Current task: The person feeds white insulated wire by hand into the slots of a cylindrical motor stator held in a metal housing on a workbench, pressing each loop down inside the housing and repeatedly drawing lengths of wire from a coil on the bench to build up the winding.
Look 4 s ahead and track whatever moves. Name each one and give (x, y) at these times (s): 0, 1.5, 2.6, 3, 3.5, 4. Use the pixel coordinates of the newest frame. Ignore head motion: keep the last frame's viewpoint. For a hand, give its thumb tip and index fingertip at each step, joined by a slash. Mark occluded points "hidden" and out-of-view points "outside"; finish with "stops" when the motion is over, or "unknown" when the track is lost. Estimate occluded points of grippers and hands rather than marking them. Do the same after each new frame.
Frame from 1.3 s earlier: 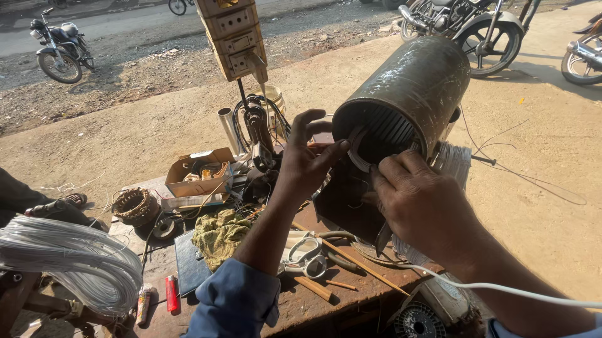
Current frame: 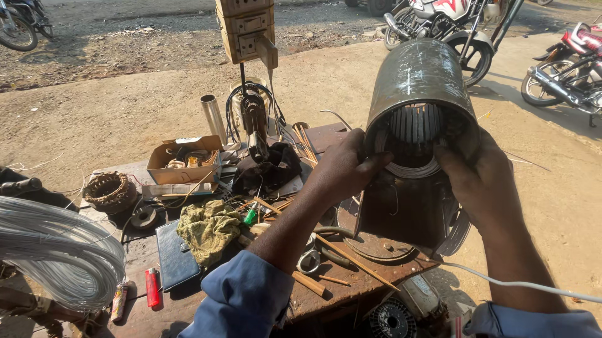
dark metal swivel stand: (404, 211) (366, 183) (432, 182) (461, 198) (428, 218) (458, 227)
left hand: (390, 157)/(373, 147) (304, 207)/(289, 143) (287, 128)/(268, 103) (280, 116)/(271, 106) (247, 243)/(241, 229) (268, 237)/(268, 218)
right hand: (441, 147)/(445, 126) (538, 320)/(554, 318) (516, 269)/(519, 260) (436, 257)/(434, 219) (408, 247)/(401, 255) (456, 253)/(462, 243)

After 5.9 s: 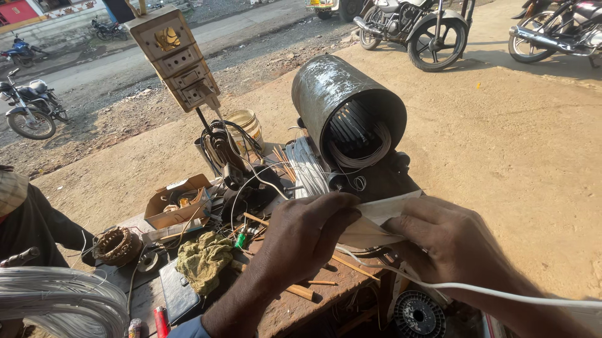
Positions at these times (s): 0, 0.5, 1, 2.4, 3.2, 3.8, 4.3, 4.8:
translucent insulation sheet: (381, 216) (397, 132) (380, 128) (373, 119) stops
translucent insulation sheet: (372, 227) (356, 190) (338, 204) (323, 224) (360, 245) (371, 178) (364, 163) (342, 144)
left hand: (352, 214)/(355, 207) (325, 190)/(330, 187) (309, 206)/(314, 203) (328, 200)/(328, 203) (334, 223)/(319, 183) (341, 193)/(336, 171) (367, 214)/(329, 153) (350, 154)/(292, 104)
right hand: (390, 255)/(385, 222) (435, 156)/(407, 135) (394, 139)/(391, 135) (335, 263)/(320, 176) (358, 252)/(350, 239) (369, 153)/(363, 150) (363, 145)/(361, 142) (360, 139)/(366, 137)

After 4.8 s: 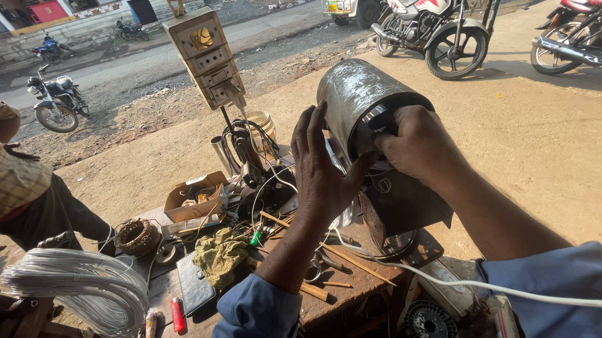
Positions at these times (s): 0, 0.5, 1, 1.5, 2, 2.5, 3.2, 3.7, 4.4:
dark metal swivel stand: (404, 205) (404, 205) (401, 207) (438, 186) stops
loop bundle of white wire: hidden hidden hidden (345, 197) (324, 244) (362, 221) (460, 194) (493, 199) (488, 217)
translucent insulation sheet: (367, 146) (401, 135) stops
left hand: (372, 157)/(319, 105) (252, 160)/(248, 152) (274, 171)/(268, 163) (321, 177)/(316, 165) (287, 200)/(289, 186) (329, 179)/(329, 179) (303, 157)/(297, 126) (406, 209)/(399, 202) (408, 211)/(420, 216)
right hand: (383, 143)/(388, 141) (443, 160)/(448, 150) (452, 187)/(458, 176) (488, 194)/(508, 188) (467, 217)/(476, 201) (407, 235)/(458, 217) (515, 160)/(509, 147) (554, 165)/(565, 133) (488, 191)/(477, 162)

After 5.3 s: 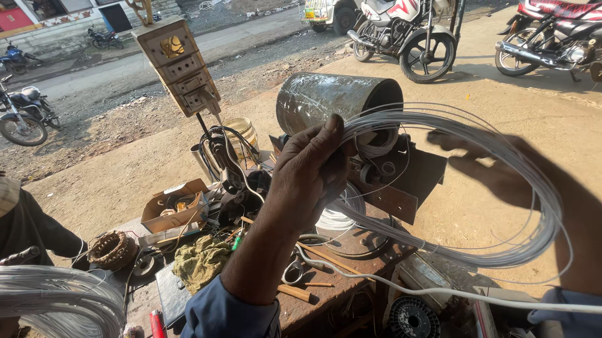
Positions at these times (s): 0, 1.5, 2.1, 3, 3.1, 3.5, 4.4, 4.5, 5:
dark metal swivel stand: (400, 178) (400, 178) (400, 178) (400, 178) (400, 178) (409, 182) (368, 195) stops
loop bundle of white wire: (447, 186) (433, 177) (409, 170) (441, 228) (441, 228) (473, 213) (406, 210) (407, 207) (396, 209)
left hand: (326, 121)/(347, 150) (413, 197)/(427, 111) (411, 143)/(397, 77) (340, 116)/(407, 125) (347, 124)/(407, 140) (388, 195)/(406, 174) (338, 198)/(314, 159) (343, 181)/(327, 151) (332, 169)/(324, 161)
right hand: (451, 162)/(431, 139) (457, 212)/(475, 124) (427, 240)/(458, 179) (395, 176)/(404, 162) (410, 162)/(412, 158) (467, 153)/(458, 151) (372, 154)/(372, 147) (372, 154)/(372, 147) (387, 154)/(390, 143)

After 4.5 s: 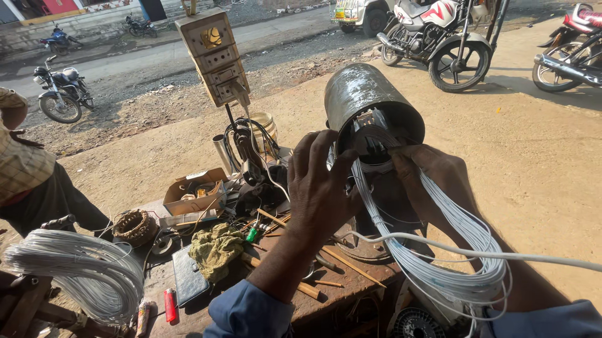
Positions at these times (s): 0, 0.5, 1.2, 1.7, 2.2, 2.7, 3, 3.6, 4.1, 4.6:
loop bundle of white wire: (428, 216) (416, 216) (425, 213) (428, 202) (429, 202) (412, 196) (406, 200) (408, 207) (397, 196) (389, 183)
left hand: (365, 183)/(352, 152) (354, 170)/(347, 162) (364, 181)/(348, 160) (355, 167)/(348, 140) (363, 185)/(352, 157) (350, 169)/(347, 151) (348, 168)/(347, 155) (352, 174)/(346, 163) (358, 173)/(350, 161) (347, 168)/(356, 158)
right hand: (397, 158)/(397, 152) (412, 161)/(416, 150) (421, 152)/(419, 148) (407, 168)/(420, 156) (422, 155)/(417, 146) (420, 151)/(420, 150) (403, 177)/(409, 147) (421, 159)/(416, 152) (412, 174)/(414, 159) (405, 165)/(398, 146)

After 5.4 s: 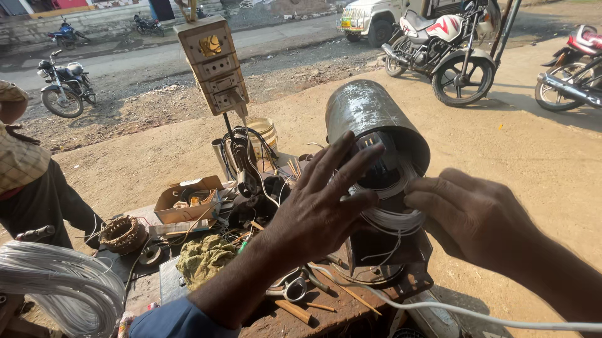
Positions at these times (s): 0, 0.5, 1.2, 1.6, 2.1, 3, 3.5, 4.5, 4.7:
loop bundle of white wire: (393, 208) (395, 192) (406, 200) (414, 200) (418, 201) (382, 191) (378, 187) (376, 185) (373, 183)
left hand: (370, 211)/(370, 199) (370, 191)/(368, 189) (383, 211)/(385, 199) (388, 226)/(382, 201) (384, 210)/(381, 199) (367, 196)/(367, 184) (367, 206)/(375, 171) (360, 203)/(371, 179) (358, 201)/(369, 177)
right hand: (416, 215)/(415, 201) (418, 180)/(409, 175) (432, 200)/(418, 182) (438, 185)/(422, 179) (444, 192)/(417, 174) (410, 198)/(396, 181) (408, 208)/(393, 168) (399, 201)/(386, 177) (397, 193)/(387, 169)

